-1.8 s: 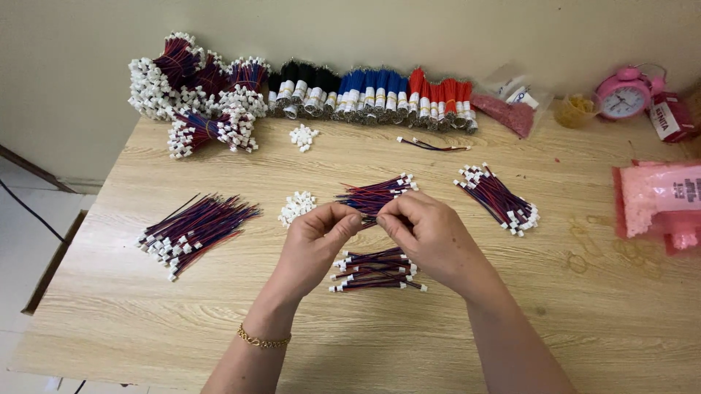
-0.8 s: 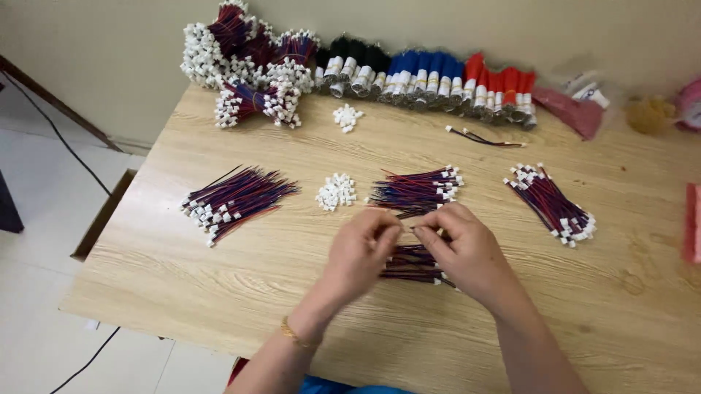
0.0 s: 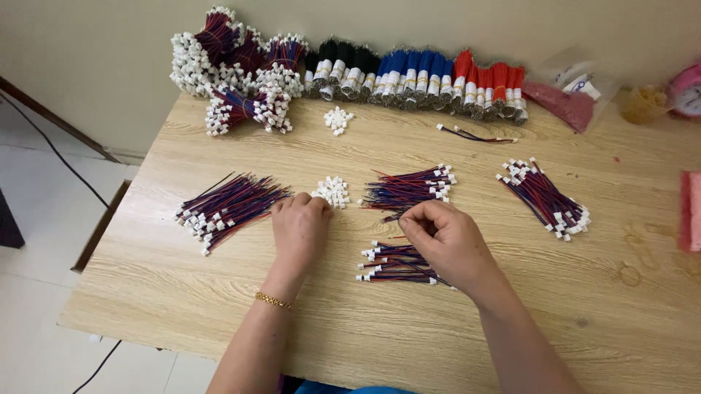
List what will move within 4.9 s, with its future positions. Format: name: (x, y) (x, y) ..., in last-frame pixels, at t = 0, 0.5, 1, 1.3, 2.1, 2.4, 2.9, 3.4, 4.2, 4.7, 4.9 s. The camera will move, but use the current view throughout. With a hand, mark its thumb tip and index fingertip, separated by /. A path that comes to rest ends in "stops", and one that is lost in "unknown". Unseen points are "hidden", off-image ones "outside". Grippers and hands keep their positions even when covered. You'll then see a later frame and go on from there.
left hand: (329, 214)/(324, 210) (379, 204)/(379, 196) (379, 207)/(386, 199) (381, 208)/(386, 197) (381, 211)/(385, 201) (386, 212)/(388, 202) (390, 211)/(392, 201) (389, 215)/(392, 206) (379, 202)/(382, 195) (382, 207)/(387, 200) (382, 207)/(388, 198)
right hand: (406, 224)/(403, 227) (402, 215)/(401, 219) (406, 212)/(406, 218) (406, 212)/(410, 218) (407, 216)/(409, 220) (409, 216)/(410, 222) (409, 213)/(410, 216) (406, 211)/(408, 222) (406, 227)/(406, 226) (421, 209)/(423, 218) (421, 207)/(421, 216)

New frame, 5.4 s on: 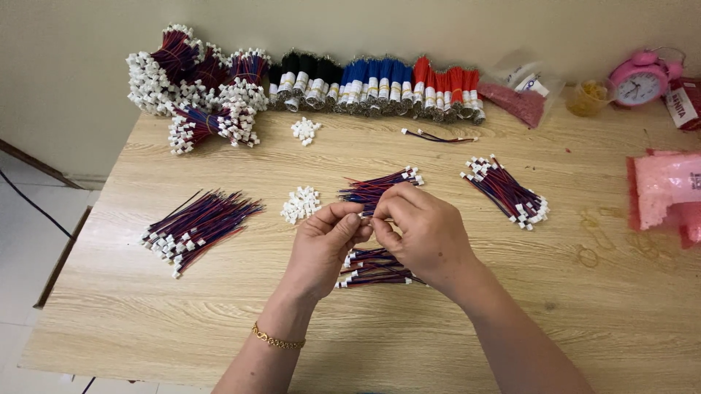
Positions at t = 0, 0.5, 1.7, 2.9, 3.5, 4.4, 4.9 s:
red, blue and black wire lead: hidden hidden (386, 211) (398, 210) (372, 209) (371, 207) (359, 226)
left hand: (355, 216)/(361, 208) (362, 227)/(364, 219) (361, 229)/(362, 215) (380, 216)/(386, 218) (366, 209)/(370, 213) (360, 209)/(366, 208) (351, 227)/(354, 226)
right hand: (379, 212)/(383, 223) (377, 225)/(381, 226) (414, 208)/(417, 203) (420, 207)/(422, 193) (380, 205)/(380, 201) (383, 209)/(377, 200) (366, 227)/(364, 222)

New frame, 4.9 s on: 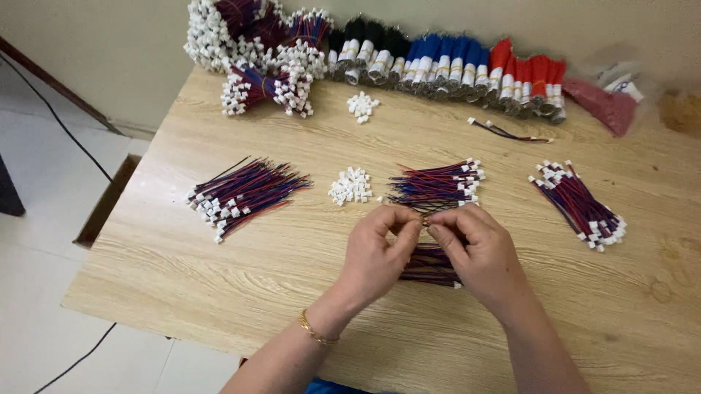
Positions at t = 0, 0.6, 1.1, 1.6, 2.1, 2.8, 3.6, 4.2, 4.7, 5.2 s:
red, blue and black wire lead: (425, 222) (427, 218) (442, 220) (439, 225) stops
small white connector housing: hidden hidden hidden (363, 198) (426, 220) stops
left hand: (416, 222)/(419, 222) (409, 215)/(415, 209) (376, 200)/(380, 192) (373, 197)/(374, 194) (421, 221)/(430, 211) (423, 225)/(428, 215) (424, 226)/(431, 216) (428, 228)/(431, 218) (422, 221)/(428, 212) (422, 224)/(428, 216)
right hand: (434, 225)/(431, 219) (438, 223)/(438, 223) (448, 218)/(447, 222) (450, 224)/(448, 227) (450, 229)/(451, 235) (455, 236)/(460, 241) (453, 234)/(460, 241) (447, 231)/(449, 240) (452, 236)/(455, 242) (457, 232)/(464, 243)

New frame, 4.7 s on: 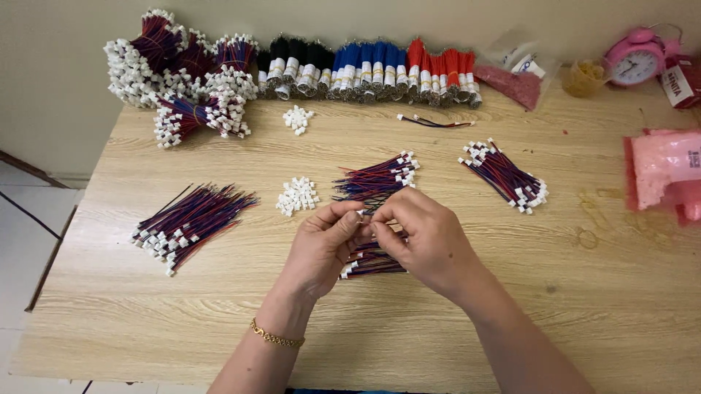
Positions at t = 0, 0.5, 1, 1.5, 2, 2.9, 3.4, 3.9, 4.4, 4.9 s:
red, blue and black wire lead: (369, 217) (370, 218) (371, 218) (371, 221) (385, 234) hidden hidden hidden hidden hidden
red, blue and black wire lead: hidden hidden hidden hidden hidden (398, 206) (400, 206) (378, 214) stops
left hand: (355, 214)/(361, 205) (356, 217)/(361, 209) (357, 217)/(362, 208) (364, 222)/(367, 213) (358, 246)/(359, 241) (395, 208)/(403, 199) (352, 216)/(362, 215) (370, 219)/(374, 221) (363, 216)/(368, 211) (368, 214)/(372, 211)
right hand: (375, 221)/(378, 226) (380, 217)/(386, 226) (382, 213)/(387, 225) (377, 221)/(382, 228) (411, 221)/(410, 214) (399, 210)/(399, 200) (435, 210)/(437, 193) (385, 216)/(383, 211) (384, 219)/(383, 219) (388, 215)/(385, 221)

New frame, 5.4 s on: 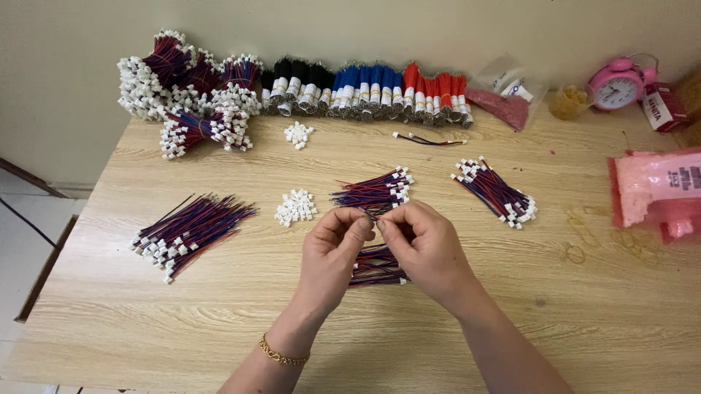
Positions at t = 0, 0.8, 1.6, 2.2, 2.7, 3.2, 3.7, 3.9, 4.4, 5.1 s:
red, blue and black wire lead: (375, 222) (372, 223) (370, 222) (366, 228) (358, 227) (360, 226) (363, 235) (364, 242) stops
small white connector housing: hidden hidden hidden hidden hidden hidden (323, 228) (352, 236) stops
left hand: (367, 219)/(367, 220) (360, 221)/(363, 222) (358, 220)/(363, 219) (361, 232)/(364, 228) (280, 233)/(278, 226) (292, 222)/(285, 220) (316, 220)/(327, 218) (346, 229)/(354, 227) (345, 231)/(357, 229) (349, 231)/(360, 231)
right hand: (382, 223)/(382, 228) (383, 226)/(380, 231) (382, 222)/(381, 229) (371, 230)/(369, 226) (367, 229)/(369, 232) (367, 231)/(370, 235) (373, 239)/(377, 246) (371, 243)/(376, 249) (369, 241)/(375, 249) (375, 242)/(381, 248)

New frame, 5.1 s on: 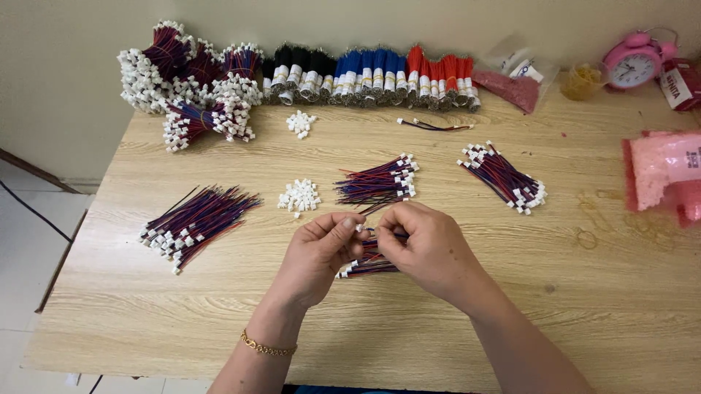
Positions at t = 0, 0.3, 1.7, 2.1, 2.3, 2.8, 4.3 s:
red, blue and black wire lead: (371, 230) (370, 228) (370, 220) (371, 221) (371, 222) (372, 224) (370, 212)
small white connector housing: (359, 228) (358, 227) (362, 219) (361, 220) (361, 221) (363, 224) (363, 213)
right hand: (378, 230)/(384, 236) (379, 230)/(384, 236) (377, 220)/(375, 221) (373, 228)/(379, 235) (375, 222)/(382, 233) (378, 225)/(388, 233) (376, 213)/(378, 221)

